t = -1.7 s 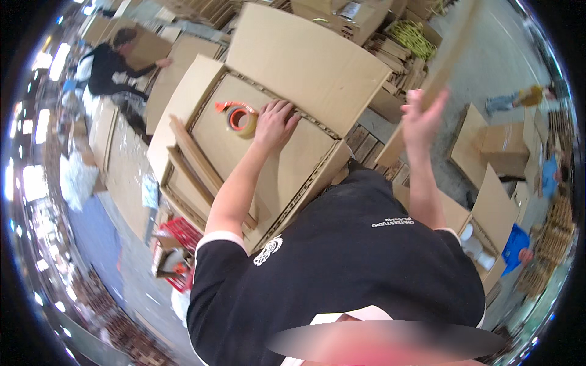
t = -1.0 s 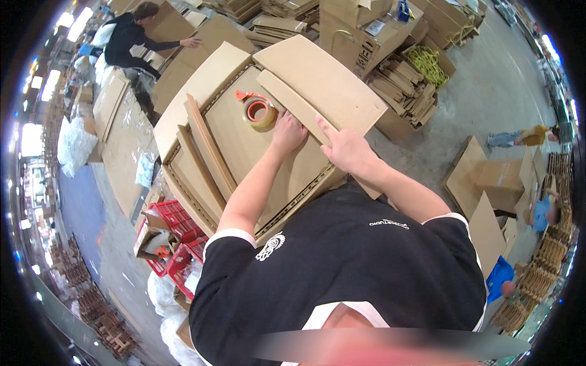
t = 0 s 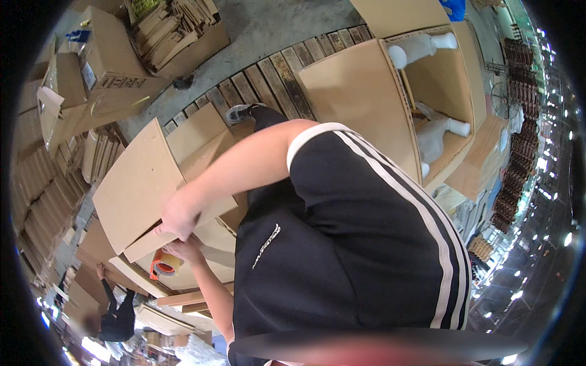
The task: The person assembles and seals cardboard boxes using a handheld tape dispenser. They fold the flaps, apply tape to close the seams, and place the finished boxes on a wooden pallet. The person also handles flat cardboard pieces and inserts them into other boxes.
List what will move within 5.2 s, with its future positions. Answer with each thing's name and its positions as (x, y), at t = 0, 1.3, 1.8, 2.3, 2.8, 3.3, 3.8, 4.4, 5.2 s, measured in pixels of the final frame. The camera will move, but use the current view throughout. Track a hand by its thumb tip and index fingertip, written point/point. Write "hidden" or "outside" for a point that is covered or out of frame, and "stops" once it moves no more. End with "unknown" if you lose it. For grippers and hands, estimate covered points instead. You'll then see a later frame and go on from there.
orange tape dispenser with tape roll: (165, 264) (165, 264) (165, 264) (165, 264) (165, 264) (165, 264) (168, 266) (251, 208) (412, 115)
long cardboard edge strip: (169, 231) (143, 239) (157, 225) (156, 233) (156, 231) (153, 232) (147, 237) stops
long cardboard edge strip: (190, 298) (190, 298) (190, 298) (190, 298) (209, 288) (212, 289) (213, 305) (200, 294) hidden
open cardboard box containing a stool: (421, 101) (421, 101) (421, 101) (421, 101) (421, 101) (421, 101) (421, 101) (421, 101) (403, 85)
left hand: (178, 226)/(165, 226) (175, 221)/(171, 221) (207, 232)/(188, 235) (235, 244)/(218, 243) (225, 274)/(217, 286) (229, 275)/(220, 279) (231, 279)/(223, 295) (221, 281)/(218, 281) (341, 112)/(338, 105)
right hand: (187, 238)/(166, 230) (172, 244)/(152, 231) (201, 219)/(174, 216) (193, 231)/(176, 229) (195, 231)/(176, 230) (195, 228)/(177, 229) (171, 257)/(160, 256) (260, 210)/(233, 197) (416, 111)/(399, 97)

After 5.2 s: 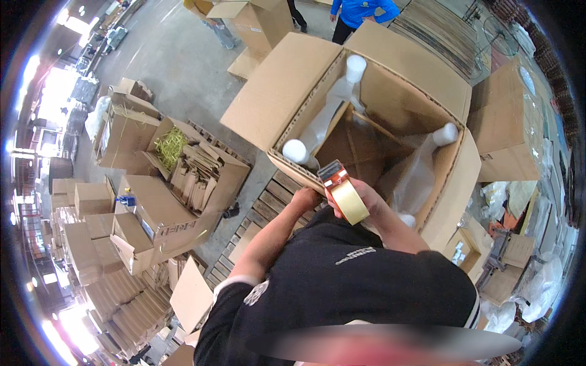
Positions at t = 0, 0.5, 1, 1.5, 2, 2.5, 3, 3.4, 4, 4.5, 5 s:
orange tape dispenser with tape roll: (344, 194) (356, 190) (394, 216) (397, 206) (392, 186) (356, 305) (290, 354) (280, 349) (291, 345) (295, 339) outside
open cardboard box containing a stool: (366, 142) (370, 138) (369, 126) (361, 117) (380, 143) (433, 287) (412, 231) (318, 270) stops
left hand: (319, 208)/(319, 200) (274, 128)/(272, 123) (329, 108)/(324, 89) (336, 102)/(332, 82) (334, 94)/(335, 76) (407, 247)/(427, 243) (387, 212)/(394, 197) (395, 200)/(397, 188) (349, 352)/(346, 348) (335, 320)/(336, 315) (285, 363)/(288, 360)
right hand: (340, 190)/(325, 184) (357, 186)/(353, 173) (388, 212)/(407, 213) (393, 206)/(409, 203) (384, 190)/(401, 194) (356, 313)/(369, 312) (297, 358)/(293, 362) (286, 354)/(279, 355) (291, 348)/(278, 350) (296, 337)/(281, 337) outside

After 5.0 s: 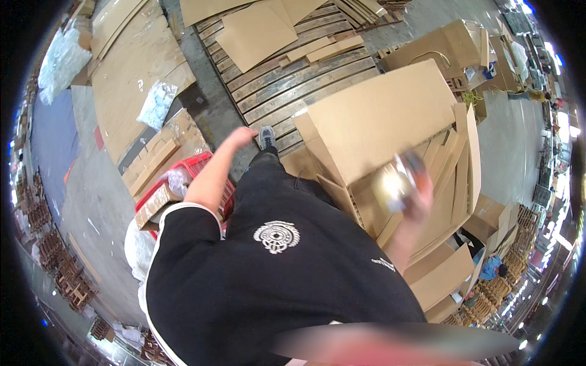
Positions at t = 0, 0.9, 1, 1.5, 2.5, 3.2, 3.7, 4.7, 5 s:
orange tape dispenser with tape roll: (398, 183) (313, 99) (311, 79) (304, 62) outside (307, 174) (310, 193) (404, 281) (417, 324)
folded cardboard spacer tube: (307, 50) (307, 50) (307, 50) (307, 50) outside (438, 231) (444, 239) (437, 286) (452, 310)
folded cardboard spacer tube: (335, 48) (335, 48) (335, 48) (335, 48) outside (447, 205) (461, 220) (397, 273) (421, 307)
left hand: (258, 133)/(255, 135) (273, 68)/(270, 71) (278, 71)/(273, 70) (286, 62)/(282, 66) outside/(358, 2) (391, 201)/(420, 189) (414, 205)/(443, 194) (411, 293)/(417, 291) (437, 325)/(442, 316)
right hand: (406, 185)/(413, 155) (314, 98)/(311, 100) (313, 78)/(308, 80) (304, 62)/(306, 62) (311, 0)/(323, 2) (305, 175)/(316, 184) (308, 198)/(319, 197) (407, 284)/(412, 275) (423, 323)/(431, 316)

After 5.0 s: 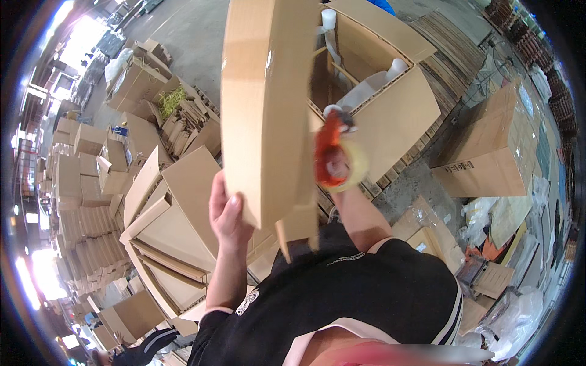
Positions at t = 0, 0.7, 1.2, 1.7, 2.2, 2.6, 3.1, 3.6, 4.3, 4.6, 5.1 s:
orange tape dispenser with tape roll: (338, 156) (467, 173) (380, 123) (394, 139) (366, 156) (332, 145) (318, 81) (336, 56) (350, 43) (349, 45) (353, 35)
folded cardboard spacer tube: (256, 105) (320, 75) (321, 75) (325, 78) (334, 83) outside (290, 39) (279, 43) (272, 38) (273, 36) (282, 40)
folded cardboard spacer tube: (300, 165) (446, 126) (359, 92) (373, 114) (367, 127) (355, 118) (348, 62) (353, 43) (364, 33) (366, 36) (359, 31)
left hand: (235, 197)/(236, 172) (303, 125)/(302, 128) (297, 127)/(304, 135) (312, 76)/(336, 61) (331, 83)/(343, 83) outside (281, 17)/(299, 23) (267, 22)/(283, 26) (269, 16)/(285, 23) (268, 14)/(285, 20) (273, 19)/(286, 29)
right hand: (334, 138)/(307, 132) (463, 148)/(447, 121) (371, 114)/(379, 112) (387, 125)/(391, 123) (379, 145)/(378, 127) (343, 123)/(374, 137) (324, 82)/(330, 74) (343, 55)/(345, 51) (354, 41)/(356, 40) (351, 41)/(353, 40) (348, 31)/(348, 26)

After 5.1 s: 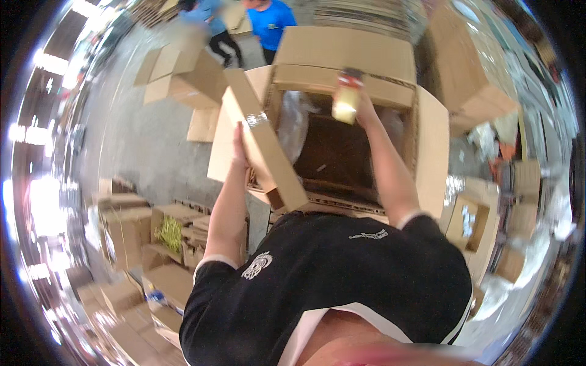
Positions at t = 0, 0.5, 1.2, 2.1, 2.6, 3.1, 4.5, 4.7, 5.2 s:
orange tape dispenser with tape roll: (347, 96) (412, 183) (489, 231) (413, 205) (410, 195) (414, 200) (321, 185) (314, 180) (314, 180)
folded cardboard spacer tube: (263, 139) (309, 108) (404, 190) (332, 180) (324, 171) (327, 175) (321, 164) stops
left hand: (237, 123)/(256, 121) (293, 122)/(306, 113) (354, 207)/(362, 184) (306, 194)/(312, 167) (363, 199)/(359, 180) (348, 191)/(347, 173) (252, 170)/(252, 167) (242, 163)/(245, 159) (234, 177)/(236, 169)
right hand: (340, 94)/(332, 85) (407, 174)/(393, 162) (483, 205)/(483, 188) (406, 195)/(418, 175) (403, 189)/(410, 176) (418, 191)/(418, 176) (331, 164)/(341, 151) (255, 145)/(251, 134) (119, 195)/(119, 188)

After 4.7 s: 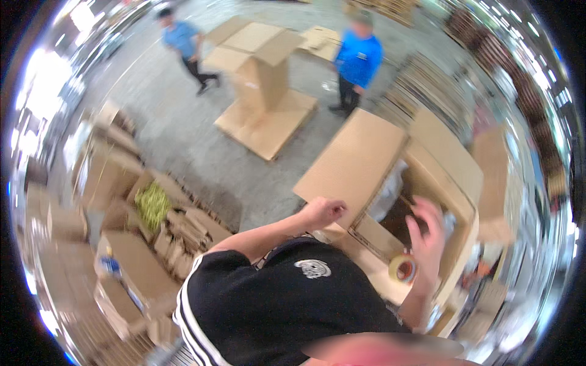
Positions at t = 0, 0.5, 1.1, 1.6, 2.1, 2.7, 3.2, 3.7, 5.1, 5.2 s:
left hand: (343, 213)/(345, 210) (319, 219)/(322, 212) (239, 181)/(239, 173) (198, 160)/(198, 153) (326, 240)/(325, 235) (367, 289)/(362, 281) (408, 331)/(406, 323) (406, 338)/(406, 331) (387, 323)/(385, 308) (388, 324)/(385, 309)
right hand: (409, 223)/(415, 213) (206, 182)/(205, 167) (152, 194)/(153, 183) (157, 169)/(160, 161) (175, 157)/(180, 151) (401, 292)/(400, 282) (349, 349)/(343, 354) (386, 341)/(383, 341) (424, 309)/(424, 310) (422, 312)/(421, 312)

